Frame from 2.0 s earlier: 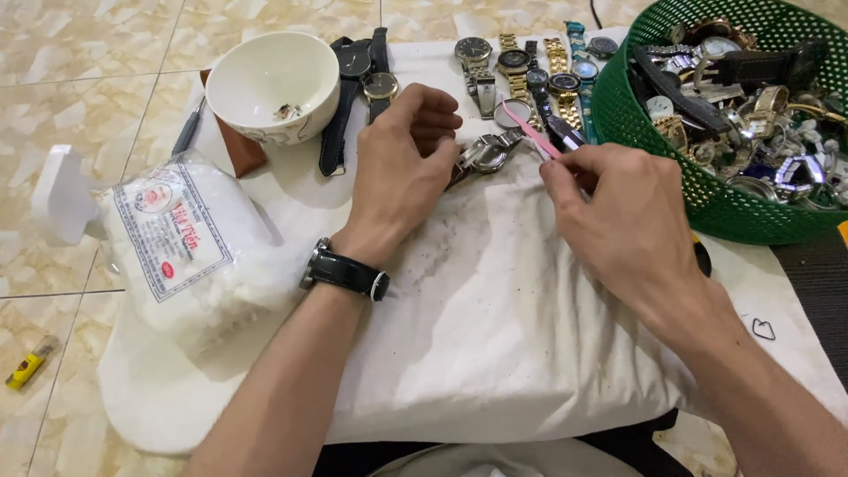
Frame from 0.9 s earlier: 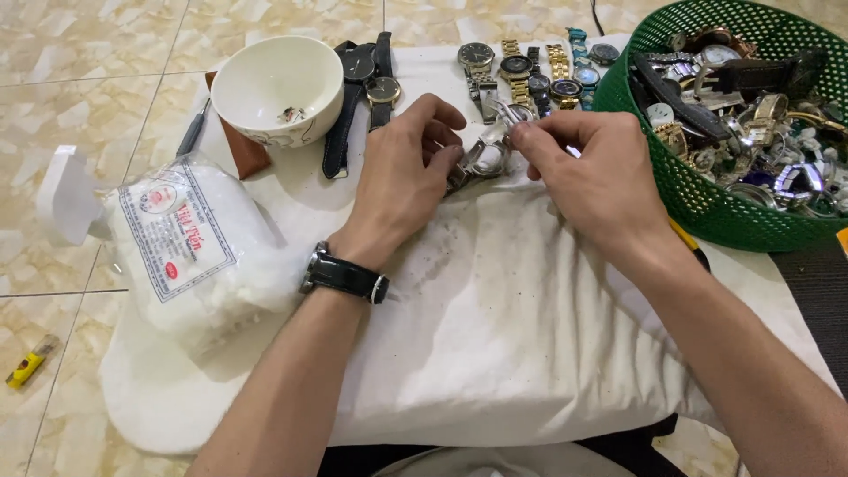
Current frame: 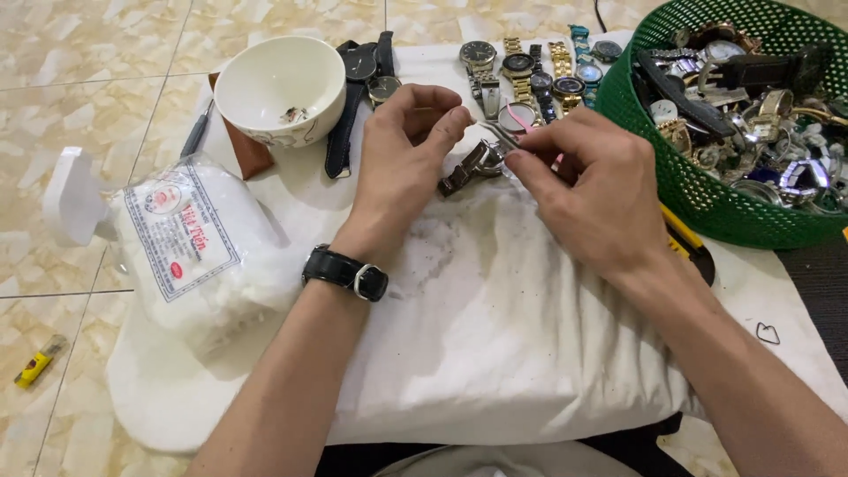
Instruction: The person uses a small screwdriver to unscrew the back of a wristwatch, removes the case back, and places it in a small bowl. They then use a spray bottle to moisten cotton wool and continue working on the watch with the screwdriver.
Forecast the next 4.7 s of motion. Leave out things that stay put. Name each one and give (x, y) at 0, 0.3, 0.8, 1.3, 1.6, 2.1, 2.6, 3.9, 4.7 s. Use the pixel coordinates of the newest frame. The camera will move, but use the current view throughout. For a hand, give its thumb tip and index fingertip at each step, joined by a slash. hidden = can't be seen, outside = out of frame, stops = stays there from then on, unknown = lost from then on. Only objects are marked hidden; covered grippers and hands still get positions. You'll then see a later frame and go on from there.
silver metal-band wristwatch with open back: (480, 162) (480, 162) (480, 162) (495, 150) stops
metal tweezers: (505, 138) (499, 143) (510, 149) (541, 132) (535, 185) (529, 169) (519, 175) (520, 171) (524, 166)
left hand: (464, 113)/(456, 104) (466, 114)/(456, 105) (469, 111)/(457, 106) (495, 157)/(479, 106) (479, 137)/(483, 114) (482, 172)/(519, 108) (487, 150)/(492, 98) (503, 168)/(523, 122) (496, 171)/(528, 112)
right hand: (513, 159)/(519, 146) (506, 163)/(511, 149) (505, 159)/(517, 143) (547, 142)/(553, 134) (536, 194)/(541, 178) (536, 183)/(539, 173) (523, 191)/(531, 187) (531, 187)/(531, 175) (534, 182)/(534, 168)

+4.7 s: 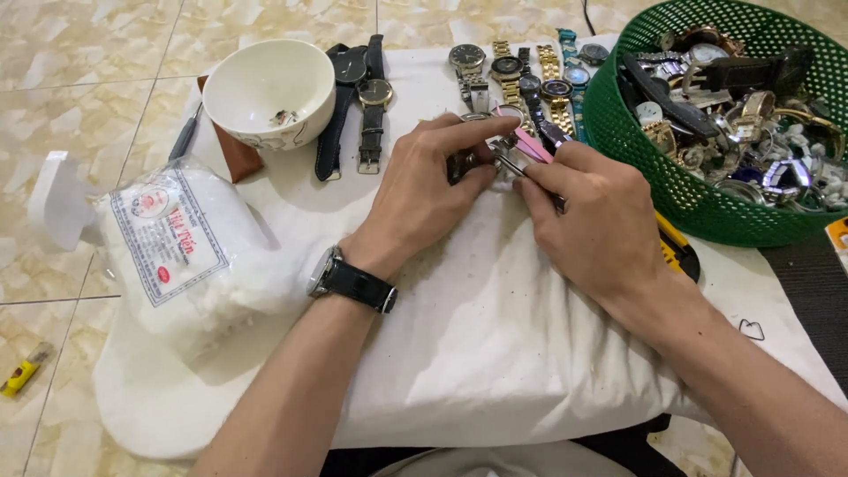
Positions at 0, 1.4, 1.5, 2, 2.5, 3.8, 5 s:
left hand: (487, 173)/(517, 115) (488, 166)/(516, 98) (488, 165)/(519, 95) (486, 165)/(509, 95) (486, 171)/(510, 95) (482, 174)/(512, 107) (485, 173)/(516, 101)

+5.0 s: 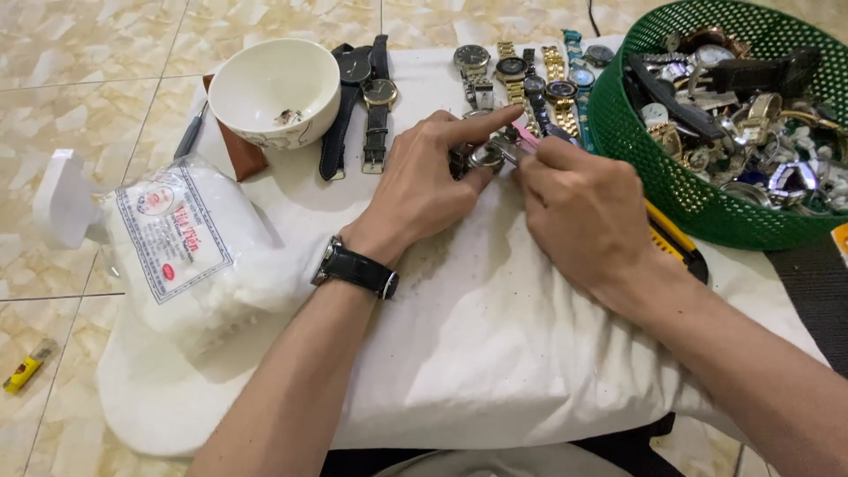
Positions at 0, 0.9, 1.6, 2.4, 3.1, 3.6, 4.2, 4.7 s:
metal tweezers: (509, 155) hidden hidden hidden hidden (497, 179) (496, 178) (527, 171)
left hand: (489, 173)/(521, 101) (481, 172)/(519, 109) (480, 171)/(517, 112) (462, 174)/(517, 117) (458, 175)/(510, 128) (457, 175)/(510, 130) (453, 181)/(517, 129) (474, 175)/(511, 108)
right hand: (525, 177)/(525, 177) (512, 177)/(514, 173) (521, 181)/(517, 173) (517, 192)/(514, 179) (507, 190)/(506, 187) (518, 207)/(517, 206) (507, 204)/(509, 196) (535, 193)/(536, 179)

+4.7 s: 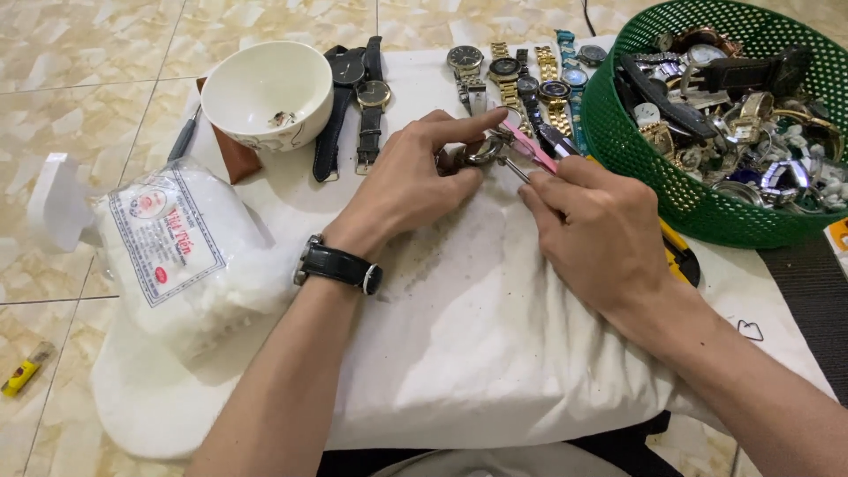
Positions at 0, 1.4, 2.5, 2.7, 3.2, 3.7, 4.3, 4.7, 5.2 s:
metal tweezers: (519, 172) (514, 154) (520, 162) (547, 151) (662, 124) (667, 130) (464, 193) (302, 233) (342, 181)
plastic bag of cotton wool: (193, 260) (193, 260) (193, 260) (193, 260) (193, 260) (193, 260) (193, 260) (193, 260) (175, 236)
left hand: (467, 176)/(503, 110) (483, 119)/(481, 98) (464, 127)/(480, 119) (468, 132)/(484, 126) (474, 140)/(484, 131) (473, 142)/(484, 133) (488, 170)/(489, 118) (498, 167)/(479, 110) (359, 235)/(338, 227)
right hand: (527, 195)/(528, 180) (519, 170)/(529, 167) (525, 181)/(532, 173) (554, 165)/(561, 155) (660, 135)/(682, 123) (657, 141)/(676, 132) (445, 198)/(442, 174) (328, 241)/(344, 233) (353, 185)/(358, 175)

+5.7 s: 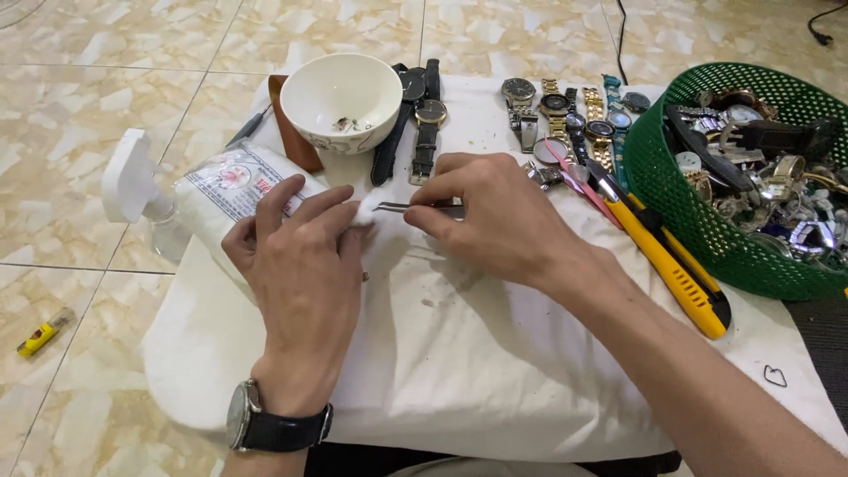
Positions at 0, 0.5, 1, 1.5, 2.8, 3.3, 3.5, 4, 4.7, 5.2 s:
metal tweezers: (413, 208) (401, 184) (397, 207) (411, 182) (417, 174) (394, 170) (381, 163) (370, 150) (333, 145) (313, 165)
plastic bag of cotton wool: (249, 205) (247, 200) (246, 201) (229, 195) (311, 221) stops
small wad of cotton wool: hidden (381, 177) (371, 202) (383, 162) (361, 152) (355, 150) (329, 151) (322, 143) (298, 136) (251, 156)
left hand: (364, 229)/(359, 211) (364, 213)/(363, 203) (360, 226)/(360, 206) (403, 211)/(370, 145) (349, 147)/(353, 143) (337, 151)/(346, 137) (312, 150)/(334, 157) (294, 133)/(306, 141) (230, 139)/(259, 119) (222, 142)/(254, 141)
right hand: (414, 216)/(411, 201) (413, 191)/(414, 181) (410, 212)/(412, 204) (430, 198)/(424, 202) (441, 185)/(440, 194) (418, 178)/(414, 193) (404, 173)/(404, 190) (392, 157)/(391, 179) (350, 168)/(347, 159) (313, 175)/(307, 154)

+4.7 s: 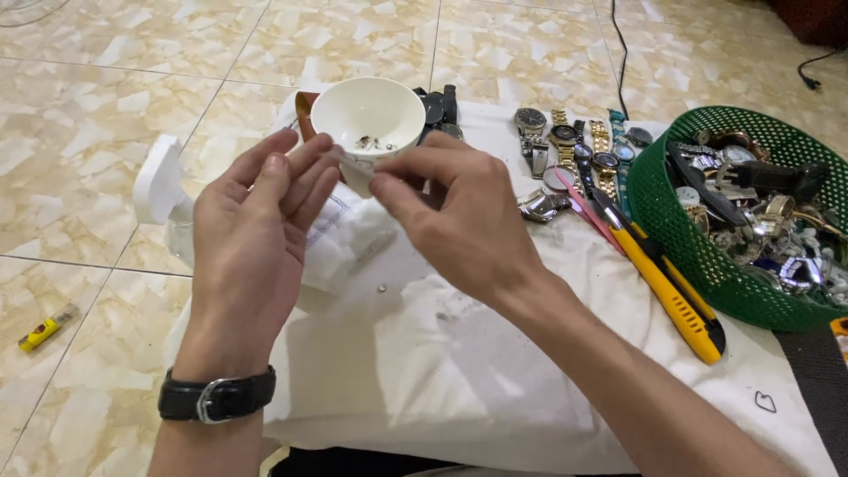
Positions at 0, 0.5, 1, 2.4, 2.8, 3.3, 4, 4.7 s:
metal tweezers: (367, 162) (348, 180) (351, 181) (202, 131) (202, 130) (197, 115) (536, 169) (578, 227)
clear spray bottle with white trigger: (170, 196) (170, 196) (170, 196) (203, 224) (206, 222) (204, 223) (185, 199) (185, 199)
small wad of cotton wool: (335, 151) (290, 168) (298, 170) (183, 135) (184, 134) (177, 118) (508, 155) (545, 205)
left hand: (271, 150)/(296, 133) (263, 153)/(290, 153) (271, 153)/(301, 145) (229, 206)/(204, 177) (216, 201)/(205, 179) (226, 218)/(177, 173) (444, 187)/(427, 151) (526, 194)/(553, 187)
right hand: (382, 183)/(378, 175) (349, 189)/(344, 169) (355, 191)/(350, 177) (220, 134)/(236, 129) (221, 136)/(235, 133) (214, 118)/(224, 112) (549, 186)/(553, 170) (584, 238)/(588, 228)

